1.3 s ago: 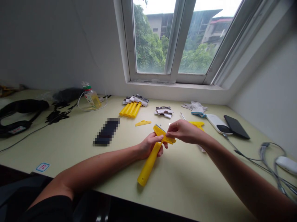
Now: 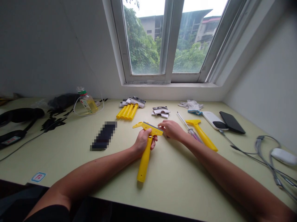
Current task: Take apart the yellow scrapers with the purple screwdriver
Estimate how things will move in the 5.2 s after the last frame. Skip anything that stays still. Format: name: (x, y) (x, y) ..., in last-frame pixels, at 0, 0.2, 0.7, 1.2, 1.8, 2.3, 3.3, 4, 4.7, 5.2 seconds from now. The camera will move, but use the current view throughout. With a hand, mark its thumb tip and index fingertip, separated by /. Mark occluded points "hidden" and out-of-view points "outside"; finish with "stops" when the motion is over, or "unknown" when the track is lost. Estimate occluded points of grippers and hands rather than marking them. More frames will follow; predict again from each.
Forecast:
yellow scraper: (147, 152) (147, 152) (148, 153) (148, 155) (149, 150) (148, 143) (140, 133) (148, 145) stops
yellow scraper clamp plate: (152, 129) (153, 130) (151, 130) (150, 130) (153, 126) (157, 122) (151, 114) (161, 128) stops
left hand: (153, 128)/(154, 134) (153, 128)/(154, 134) (152, 128)/(153, 132) (153, 128)/(154, 133) (156, 126)/(155, 130) (159, 133)/(160, 124) (153, 118)/(150, 114) (159, 131)/(157, 128) stops
right hand: (161, 128)/(158, 128) (162, 129)/(158, 130) (158, 130)/(158, 131) (157, 132)/(156, 127) (159, 132)/(157, 128) (160, 129)/(159, 124) (180, 122)/(175, 123) (177, 127)/(174, 128) stops

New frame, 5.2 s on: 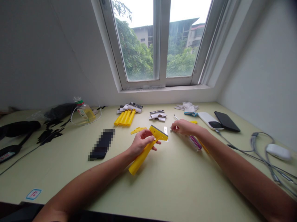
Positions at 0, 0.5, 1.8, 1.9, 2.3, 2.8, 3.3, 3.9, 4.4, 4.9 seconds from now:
yellow scraper: (145, 151) (146, 153) (146, 156) stops
purple screwdriver: (190, 137) (190, 137) (190, 137) (190, 137) (190, 137) (190, 137) (188, 131) (199, 106) (195, 122) (191, 122)
small metal screw: (171, 128) (164, 128) (157, 132) (157, 132) (157, 134) (156, 136) (154, 136) (154, 136) (154, 136) (152, 137)
right hand: (175, 130)/(172, 132) (167, 128)/(165, 129) (157, 137)/(158, 131) (157, 137)/(156, 129) (157, 139)/(155, 134) (157, 134)/(156, 132) (187, 133)/(179, 124) (208, 105)/(191, 105) (189, 122)/(187, 124) (185, 122)/(185, 124)

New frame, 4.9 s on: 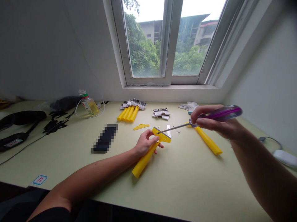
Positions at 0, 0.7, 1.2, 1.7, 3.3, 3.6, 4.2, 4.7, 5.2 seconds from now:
yellow scraper: (148, 153) (148, 153) (148, 154) (148, 153) (144, 145) stops
purple screwdriver: (203, 120) (204, 128) (199, 121) (188, 116) (181, 114) (180, 114) (180, 115) (179, 115) (177, 115)
yellow scraper clamp plate: (161, 136) (161, 136) (162, 137) (160, 135) (152, 127) (151, 127) stops
small metal screw: (157, 134) (157, 134) (158, 135) (157, 133) (149, 125) (148, 125) (148, 126) (147, 126) (145, 127)
left hand: (161, 136)/(156, 136) (161, 137)/(156, 136) (162, 137)/(157, 136) (160, 135)/(155, 135) (152, 127)/(147, 128) stops
right hand: (194, 120)/(193, 123) (197, 136)/(193, 135) (188, 121)/(188, 126) (187, 115)/(197, 92) (190, 110)/(190, 103) (190, 111)/(189, 105) (187, 110)/(189, 101) (185, 115)/(186, 104) (186, 115)/(184, 105)

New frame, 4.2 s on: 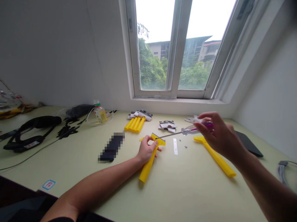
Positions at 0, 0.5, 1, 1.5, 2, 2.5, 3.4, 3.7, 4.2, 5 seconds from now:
yellow scraper: (150, 158) (150, 158) (149, 159) (152, 159) (150, 158) (139, 144) (141, 153) (142, 154) (146, 159) (148, 168)
purple screwdriver: (188, 130) (186, 130) (184, 130) (196, 128) (197, 126) (197, 147) stops
yellow scraper clamp plate: (158, 140) (157, 140) (156, 140) (160, 140) (158, 139) (149, 127) (149, 134) (151, 136) (159, 141) hidden
left hand: (159, 140)/(154, 141) (159, 140)/(153, 141) (158, 140)/(153, 141) (160, 140)/(155, 141) (156, 137)/(153, 140) (144, 124)/(144, 126) (146, 138)/(151, 138) (147, 140)/(152, 139) (158, 150)/(155, 139) (164, 160)/(162, 148)
right hand: (194, 126)/(196, 117) (192, 130)/(193, 120) (194, 130)/(191, 121) (206, 126)/(208, 119) (197, 125)/(201, 124) (202, 154)/(208, 158) (165, 141)/(167, 142) (164, 143)/(167, 142) (171, 132)/(170, 132) (159, 143)/(162, 141)

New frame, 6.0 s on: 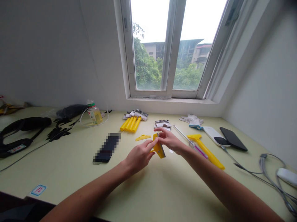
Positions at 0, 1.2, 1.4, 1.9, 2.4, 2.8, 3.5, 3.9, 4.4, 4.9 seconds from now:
yellow scraper: (148, 154) (146, 148) (144, 146) (139, 155) (139, 157) (139, 158) (140, 160) (139, 155) (141, 157) (140, 158)
purple screwdriver: (191, 144) (191, 144) (191, 144) (191, 144) (191, 144) (191, 144) (191, 144) (192, 143) (202, 118) (192, 128)
small metal screw: hidden hidden hidden hidden (161, 137) (156, 139) (153, 137) (151, 136) (154, 138) (156, 138)
left hand: (153, 154)/(160, 140) (149, 148)/(158, 142) (150, 147)/(156, 139) (150, 140)/(147, 138) (152, 142)/(151, 136) (153, 143)/(152, 137) (153, 144)/(152, 139) (149, 141)/(145, 138) (151, 143)/(147, 139) (151, 143)/(147, 140)
right hand: (155, 139)/(154, 132) (177, 138)/(174, 138) (177, 139)/(177, 141) (178, 142)/(176, 141) (164, 137)/(163, 138) (157, 140)/(158, 141) (156, 139)/(156, 134) (191, 146)/(188, 139) (196, 117)/(202, 109) (194, 128)/(192, 126)

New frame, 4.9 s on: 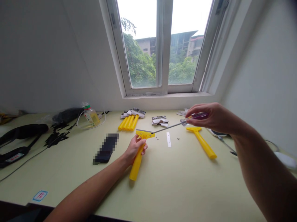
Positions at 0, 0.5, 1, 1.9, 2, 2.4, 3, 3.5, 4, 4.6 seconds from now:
yellow scraper: (138, 155) (138, 155) (139, 155) (138, 152) (138, 154) (137, 152) (136, 150) stops
purple screwdriver: (184, 121) (181, 124) (181, 124) (173, 122) (173, 123) (170, 122) (167, 119) (167, 121) stops
yellow scraper clamp plate: (145, 134) (145, 135) (146, 135) (140, 132) (140, 132) (139, 132) (136, 130) stops
small metal screw: (151, 134) (150, 136) (151, 135) (146, 133) (147, 133) (145, 132) (142, 130) (141, 130) stops
left hand: (148, 140)/(145, 137) (149, 140)/(144, 137) (149, 140)/(144, 137) (145, 138)/(140, 135) (145, 138)/(140, 135) (144, 137)/(139, 134) (142, 135)/(137, 133) stops
right hand: (187, 121)/(186, 119) (184, 124)/(184, 121) (185, 123)/(185, 121) (178, 120)/(178, 118) (178, 118)/(178, 114) (175, 122)/(174, 113) (176, 121)/(173, 109) (174, 122)/(173, 108) (174, 120)/(172, 111) (172, 123)/(171, 113)

